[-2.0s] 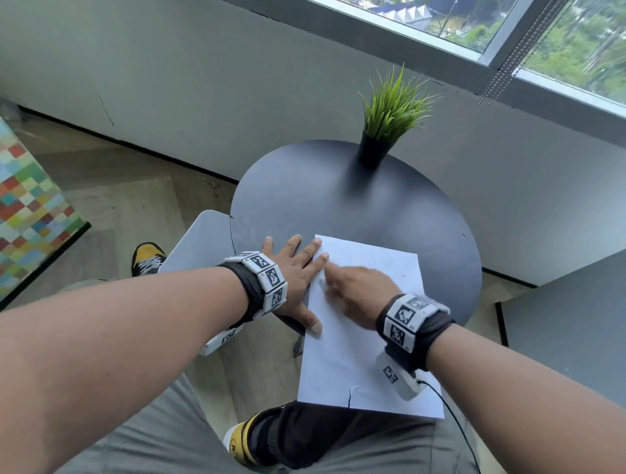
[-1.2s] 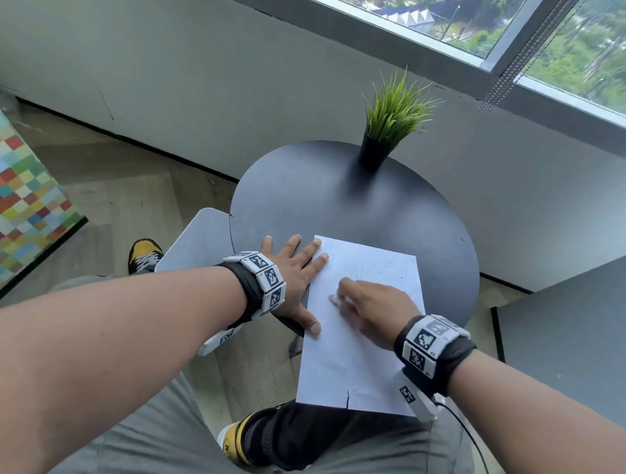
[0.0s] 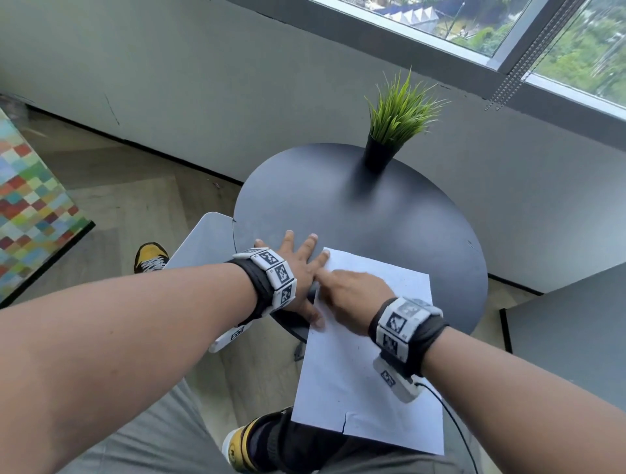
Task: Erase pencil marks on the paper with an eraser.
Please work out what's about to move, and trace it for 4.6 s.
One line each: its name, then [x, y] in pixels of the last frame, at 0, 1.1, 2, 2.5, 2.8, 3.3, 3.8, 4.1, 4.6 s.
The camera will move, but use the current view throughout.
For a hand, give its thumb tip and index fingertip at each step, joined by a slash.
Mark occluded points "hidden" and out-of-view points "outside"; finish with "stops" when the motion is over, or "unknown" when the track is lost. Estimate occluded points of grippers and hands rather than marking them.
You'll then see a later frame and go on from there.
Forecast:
small white eraser: hidden [336, 267] [339, 267] [327, 285] [332, 266] [328, 273] [353, 261] [348, 269] [329, 292]
right hand: [324, 295]/[324, 284] [337, 267]/[347, 264] [339, 268]/[350, 268] [328, 284]/[335, 276] [334, 266]/[343, 261] [333, 273]/[338, 266] [357, 262]/[368, 263] [349, 269]/[362, 270] [333, 291]/[346, 293]

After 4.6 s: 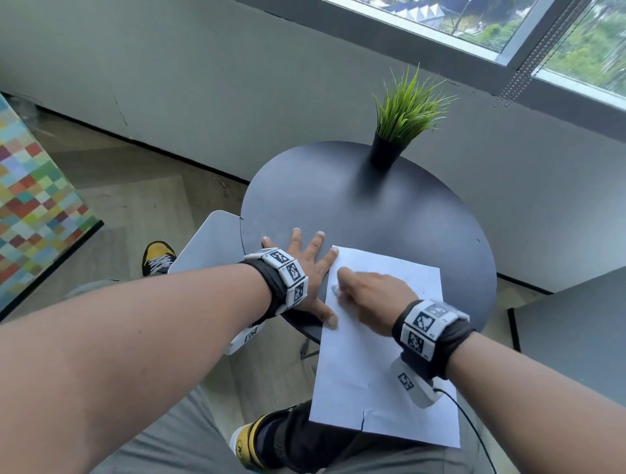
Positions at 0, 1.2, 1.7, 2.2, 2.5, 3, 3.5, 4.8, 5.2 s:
white sheet of paper: [385, 343] [380, 334] [392, 313] [392, 309] [392, 310] [392, 307] [393, 305] [395, 302] [395, 300]
small white eraser: [336, 290] [362, 279] [330, 302] [346, 268] [340, 278] [352, 288] [360, 285] [367, 290] [357, 292]
left hand: [342, 324]/[335, 246] [339, 311]/[334, 284] [318, 322]/[340, 253] [321, 325]/[339, 253] [323, 327]/[340, 256] [326, 326]/[339, 254] [329, 327]/[339, 254] [332, 328]/[352, 263] [331, 328]/[352, 262]
right hand: [340, 289]/[353, 291] [366, 277]/[370, 277] [329, 302]/[335, 298] [346, 269]/[357, 266] [340, 279]/[349, 273] [354, 292]/[358, 287] [360, 283]/[369, 286] [367, 287]/[378, 290] [356, 289]/[369, 292]

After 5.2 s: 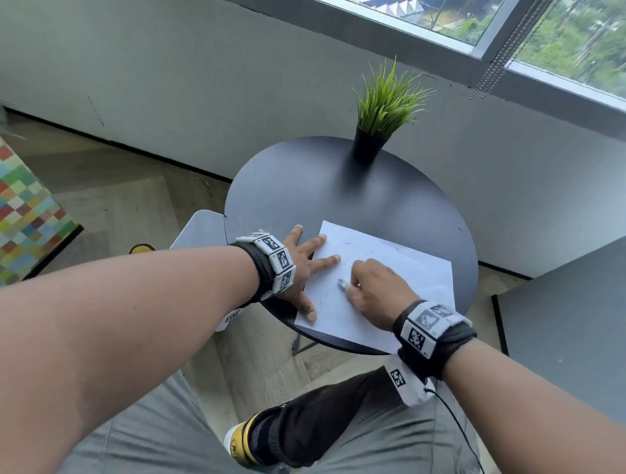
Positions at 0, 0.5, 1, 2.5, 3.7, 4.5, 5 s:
small white eraser: [343, 284] [340, 285] [336, 285] hidden hidden [336, 287] [369, 278]
left hand: [319, 320]/[338, 255] [320, 319]/[337, 255] [321, 321]/[336, 254] [316, 320]/[325, 254] stops
right hand: [342, 281]/[355, 284] [322, 307]/[321, 300] [336, 285]/[335, 277] [318, 293]/[317, 281] [318, 288]/[318, 283] [336, 285]/[349, 288] [368, 276]/[380, 283]

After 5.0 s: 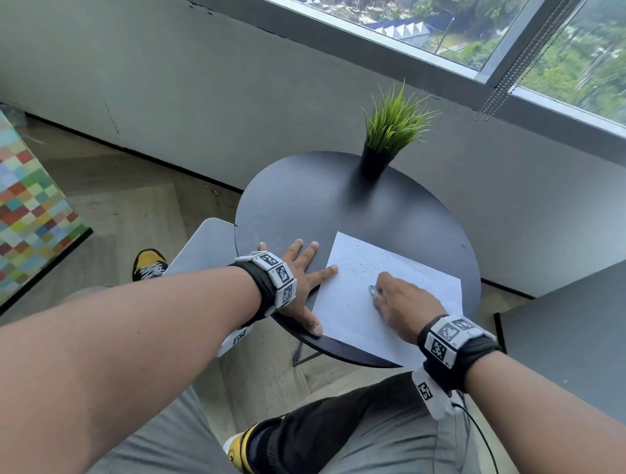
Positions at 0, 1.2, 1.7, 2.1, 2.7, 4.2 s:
white sheet of paper: [391, 304] [388, 315] [386, 340] [389, 341] stops
small white eraser: [374, 291] [372, 296] [341, 291] [344, 278] [337, 278] [344, 296]
left hand: [325, 333]/[335, 264] [338, 311]/[332, 261] [333, 324]/[332, 263] [333, 323]/[333, 263] [334, 322]/[335, 263] [336, 328]/[334, 264]
right hand: [373, 289]/[385, 296] [372, 294]/[379, 298] [340, 287]/[351, 290] [343, 275]/[352, 277] [338, 280]/[342, 276] [347, 298]/[356, 298]

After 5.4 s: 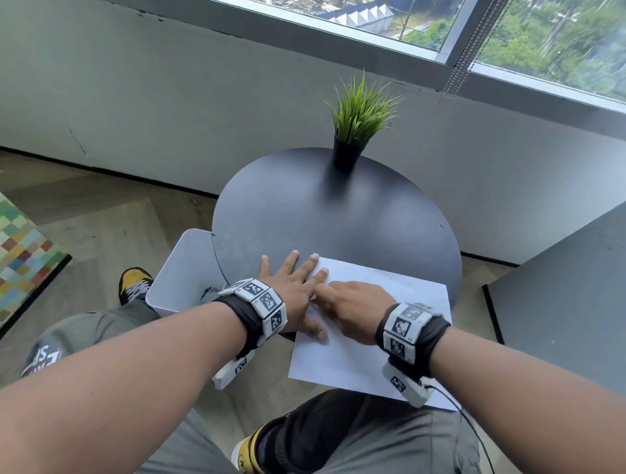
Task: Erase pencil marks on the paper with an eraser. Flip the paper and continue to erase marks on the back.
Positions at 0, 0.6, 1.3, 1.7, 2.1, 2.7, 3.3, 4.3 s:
white sheet of paper: [379, 331] [379, 330] [362, 318] [343, 313] [318, 298] [308, 275] [349, 227] [349, 300]
small white eraser: hidden hidden [417, 271] [435, 272] [435, 279] [435, 279] [435, 279] [429, 278]
left hand: [330, 336]/[323, 267] [332, 337]/[323, 266] [321, 328]/[316, 255] [290, 311]/[281, 268] [252, 261]/[238, 263] [258, 231]/[257, 234] [272, 218]/[285, 216] [288, 298]/[289, 261]
right hand: [322, 309]/[322, 299] [324, 310]/[327, 306] [421, 275]/[423, 277] [405, 295]/[408, 290] [377, 304]/[379, 290] [389, 261]/[399, 250] [424, 237]/[418, 240] [420, 283]/[423, 279]

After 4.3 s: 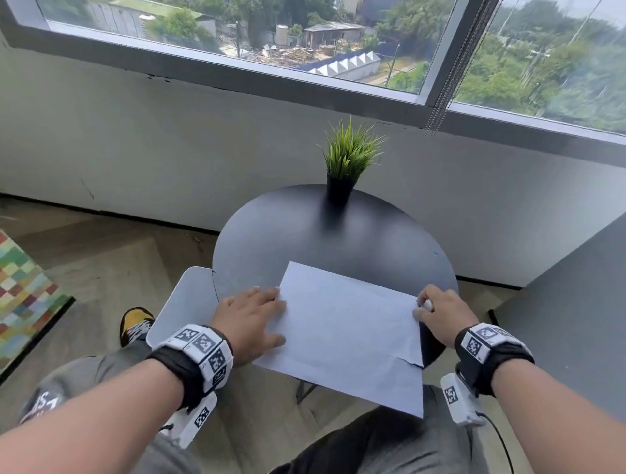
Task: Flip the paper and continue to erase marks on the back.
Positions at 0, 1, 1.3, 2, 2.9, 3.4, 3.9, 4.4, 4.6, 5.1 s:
white sheet of paper: [347, 332] [329, 380] [334, 382] [330, 367] [331, 366] [332, 367] [334, 369] [329, 360] [334, 373] [327, 349]
small white eraser: [426, 306] [343, 336] [345, 316] [334, 284] [330, 294] [317, 309] [308, 339] [313, 328] [319, 329] [317, 319]
left hand: [286, 332]/[287, 295] [295, 322]/[292, 304] [313, 341]/[301, 318] [308, 329]/[330, 275] [309, 334]/[337, 271] [309, 333]/[333, 275] [306, 334]/[332, 275] [308, 329]/[333, 275] [307, 330]/[333, 274] [308, 355]/[320, 279]
right hand: [418, 312]/[420, 307] [343, 337]/[331, 331] [344, 314]/[344, 313] [330, 284]/[341, 284] [333, 293]/[343, 289] [319, 307]/[320, 306] [318, 339]/[317, 336] [321, 325]/[325, 323] [323, 324]/[331, 323] [320, 321]/[325, 317]

